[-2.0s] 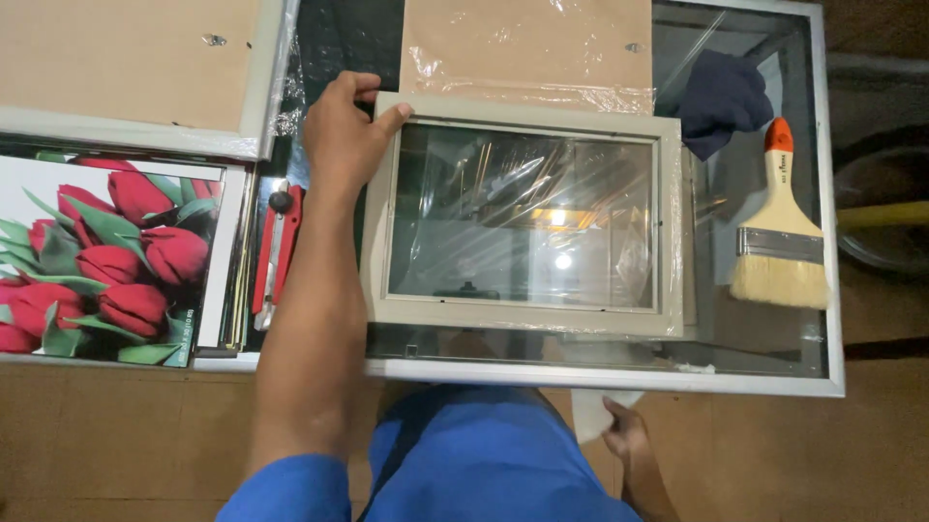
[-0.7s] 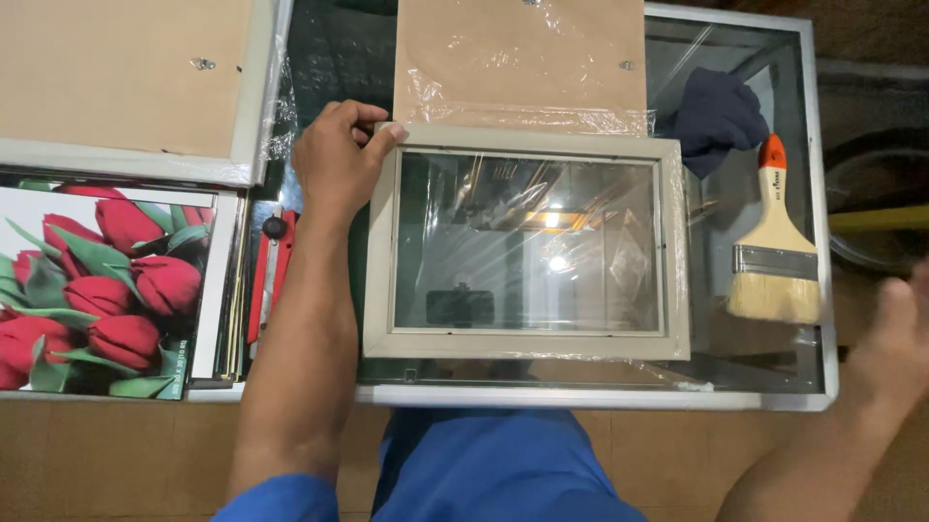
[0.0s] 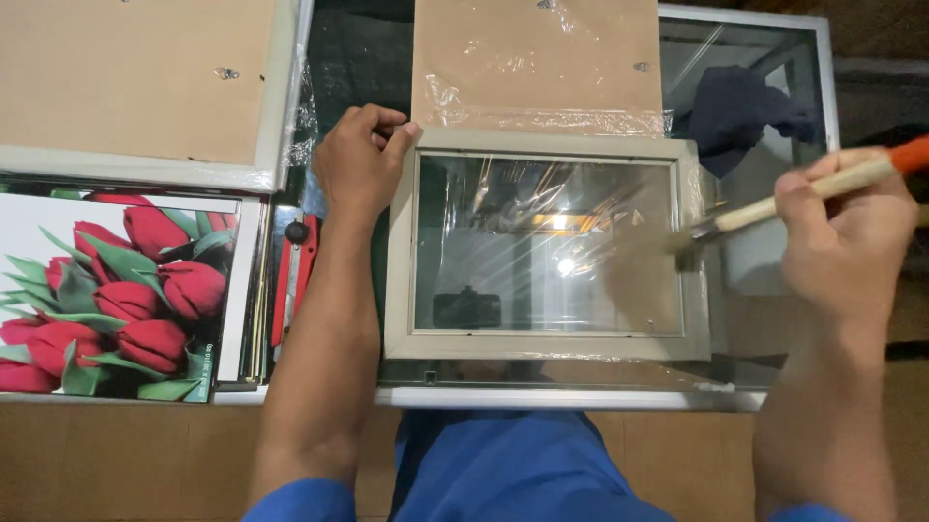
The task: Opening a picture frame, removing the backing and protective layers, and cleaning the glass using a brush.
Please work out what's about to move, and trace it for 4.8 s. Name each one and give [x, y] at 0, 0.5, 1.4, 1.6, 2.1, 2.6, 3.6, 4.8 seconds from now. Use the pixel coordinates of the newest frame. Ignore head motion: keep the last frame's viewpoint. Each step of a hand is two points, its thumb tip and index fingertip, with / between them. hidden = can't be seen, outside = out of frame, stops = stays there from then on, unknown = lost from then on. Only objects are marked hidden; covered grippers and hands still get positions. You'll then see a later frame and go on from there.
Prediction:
wide paintbrush with orange-tipped handle: [755, 213] [580, 188] [785, 269] [567, 248] [786, 202] [462, 163] [525, 250] [680, 102]
left hand: [409, 129]/[399, 131] [413, 130]/[402, 128] [423, 139]/[405, 133] [406, 124]/[397, 132] [407, 126]/[402, 132] [402, 122]/[398, 130] [431, 137]/[410, 128] [429, 138]/[408, 130]
right hand: [793, 174]/[807, 179] [554, 210]/[549, 192] [773, 271]/[783, 214] [549, 248]/[534, 197] [774, 201]/[792, 155] [455, 183]/[464, 167] [544, 267]/[487, 215] [684, 125]/[679, 84]

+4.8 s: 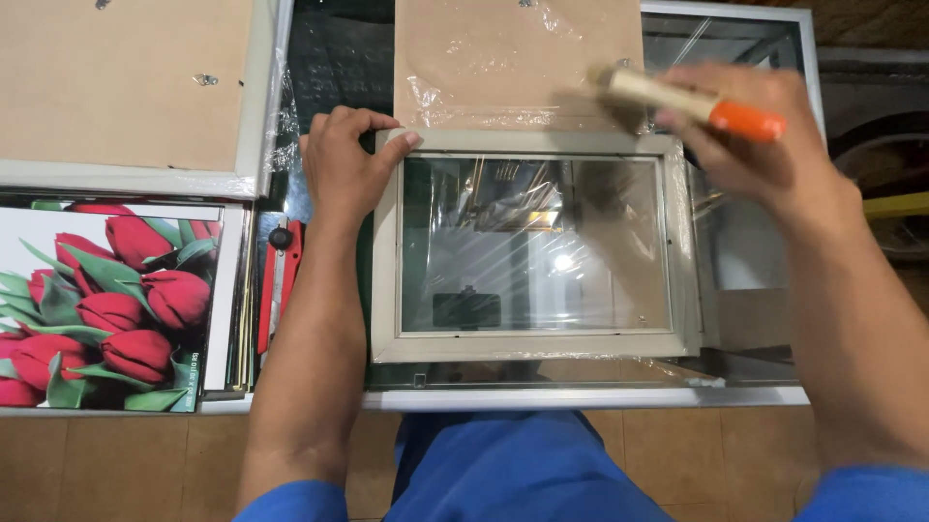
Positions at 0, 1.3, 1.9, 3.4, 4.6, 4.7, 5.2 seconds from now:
wide paintbrush with orange-tipped handle: [660, 96] [590, 109] [532, 179] [413, 98] [452, 117] [454, 124] [479, 134]
left hand: [415, 139]/[395, 132] [418, 143]/[393, 132] [418, 141]/[395, 132] [387, 124]/[385, 126] stops
right hand: [666, 118]/[660, 77] [588, 128]/[588, 89] [532, 198]/[519, 179] [430, 116]/[427, 101] [466, 133]/[459, 103] [474, 141]/[466, 107] [489, 154]/[482, 126]

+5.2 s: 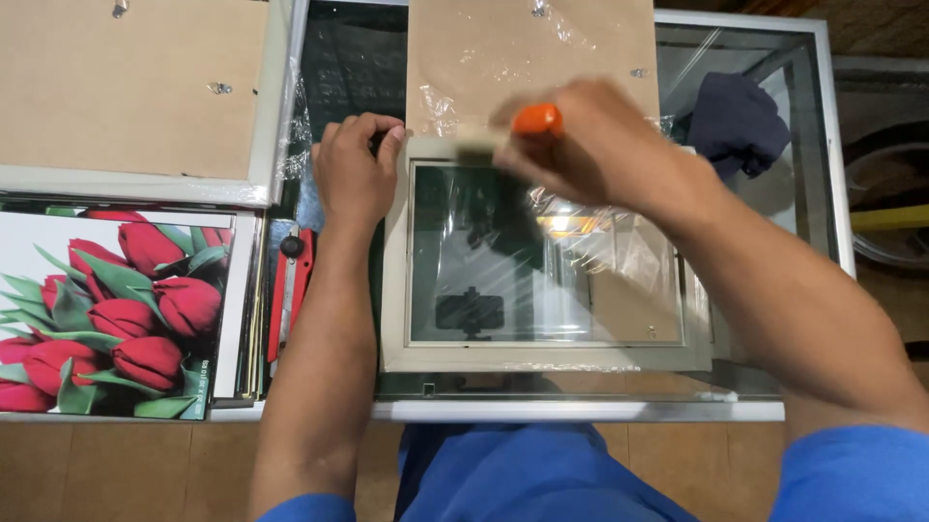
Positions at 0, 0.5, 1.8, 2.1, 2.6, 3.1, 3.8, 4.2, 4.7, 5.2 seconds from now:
wide paintbrush with orange-tipped handle: [496, 139] [505, 250] [595, 104] [609, 394] [664, 163] [708, 251] [425, 182] [459, 210] [628, 171] [539, 146]
left hand: [396, 130]/[395, 134] [395, 133]/[396, 136] [397, 134]/[393, 143] [395, 135]/[392, 144] [394, 130]/[389, 139] [386, 125]/[382, 130] [467, 178]/[463, 193] [493, 224]/[483, 190] [654, 179]/[652, 154] [574, 169]/[576, 139]
right hand: [506, 159]/[499, 131] [520, 267]/[502, 253] [601, 119]/[589, 83] [643, 416]/[584, 403] [677, 187]/[660, 156] [729, 242]/[706, 216] [740, 151]/[733, 148] [718, 152]/[713, 177] [718, 150]/[712, 163] [722, 145]/[703, 166]

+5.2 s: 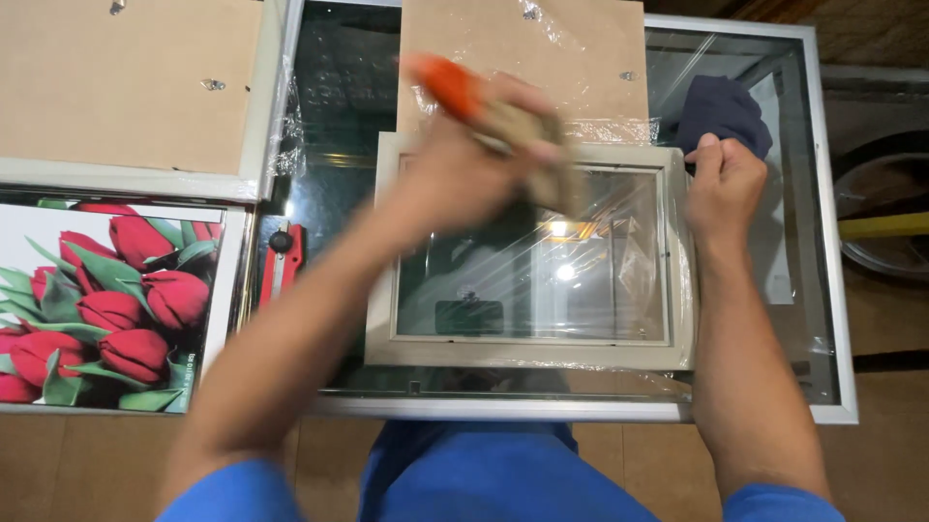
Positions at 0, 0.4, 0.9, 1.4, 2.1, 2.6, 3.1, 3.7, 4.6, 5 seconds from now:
wide paintbrush with orange-tipped handle: [511, 133] [552, 192] [619, 207] [354, 188] [422, 251] [665, 283] [390, 258] [506, 248] [598, 276] [620, 125]
left hand: [546, 158]/[548, 126] [571, 221]/[574, 181] [649, 237]/[653, 200] [364, 211]/[370, 183] [432, 281]/[443, 256] [680, 311]/[685, 281] [384, 282]/[405, 250] [499, 258]/[489, 250] [581, 294]/[575, 279] [610, 149]/[608, 129]
right hand: [709, 141]/[690, 163] [742, 135]/[706, 156] [725, 139]/[696, 154] [727, 137]/[698, 153] [676, 156]/[672, 152] [686, 151]/[677, 148] stops

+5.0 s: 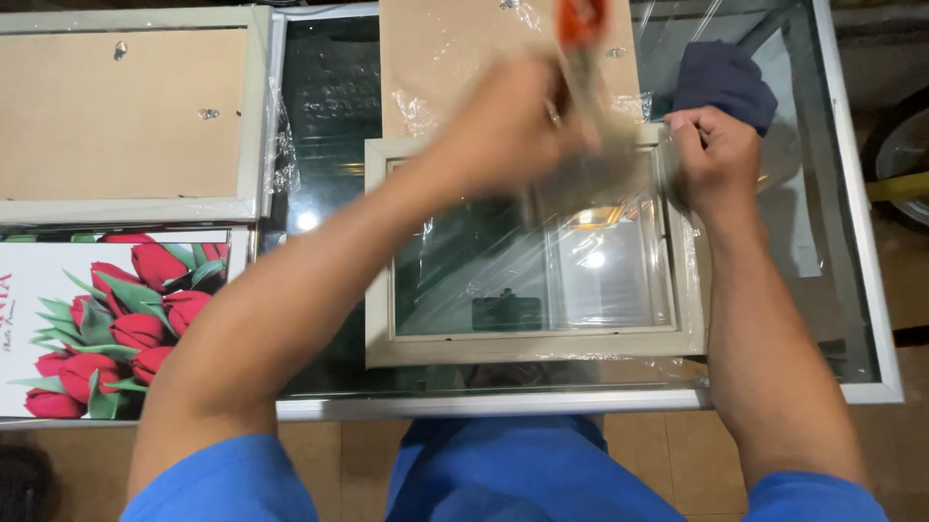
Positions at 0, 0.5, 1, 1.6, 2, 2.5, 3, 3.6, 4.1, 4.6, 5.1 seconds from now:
wide paintbrush with orange-tipped handle: [588, 109] [603, 85] [641, 95] [648, 199] [626, 106] [592, 263] [555, 55] [518, 74] [434, 29] [411, 128] [414, 204]
left hand: [580, 134]/[577, 114] [597, 98]/[583, 72] [626, 108]/[616, 82] [630, 218]/[634, 197] [617, 115]/[616, 92] [582, 280]/[571, 261] [542, 83]/[554, 22] [509, 103]/[518, 58] [425, 52]/[412, 35] [411, 142]/[417, 105] [399, 216]/[413, 205]
right hand: [682, 124]/[672, 125] [691, 118]/[667, 127] [710, 114]/[685, 147] [711, 105]/[671, 135] [713, 106]/[671, 125] [711, 103]/[674, 132] [705, 108]/[674, 151] [708, 104]/[670, 122] [708, 102]/[679, 154] [706, 105]/[682, 159] [691, 109]/[668, 119]

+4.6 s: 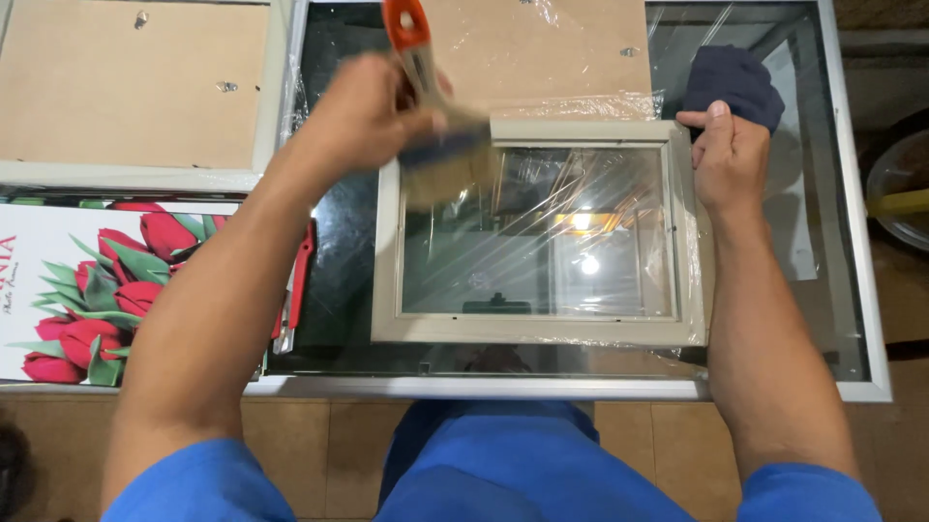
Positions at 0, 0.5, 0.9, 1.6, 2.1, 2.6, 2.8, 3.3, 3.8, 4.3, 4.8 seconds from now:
wide paintbrush with orange-tipped handle: [433, 113] [432, 187] [448, 283] [610, 266] [329, 252] [638, 158] [589, 166] [315, 221] [426, 69] [520, 159] [557, 244]
left hand: [431, 127]/[439, 91] [417, 199]/[432, 188] [418, 297]/[436, 282] [617, 277]/[609, 263] [348, 280]/[346, 254] [651, 170]/[639, 149] [594, 172]/[597, 152] [339, 243]/[346, 224] [430, 83]/[437, 49] [529, 146]/[509, 171] [558, 255]/[533, 238]
right hand: [721, 107]/[694, 160] [706, 110]/[682, 119] [699, 112]/[680, 119] [700, 116]/[681, 123] [694, 117]/[675, 125] [730, 104]/[684, 123] [716, 106]/[683, 123] [703, 113]/[679, 126] stops

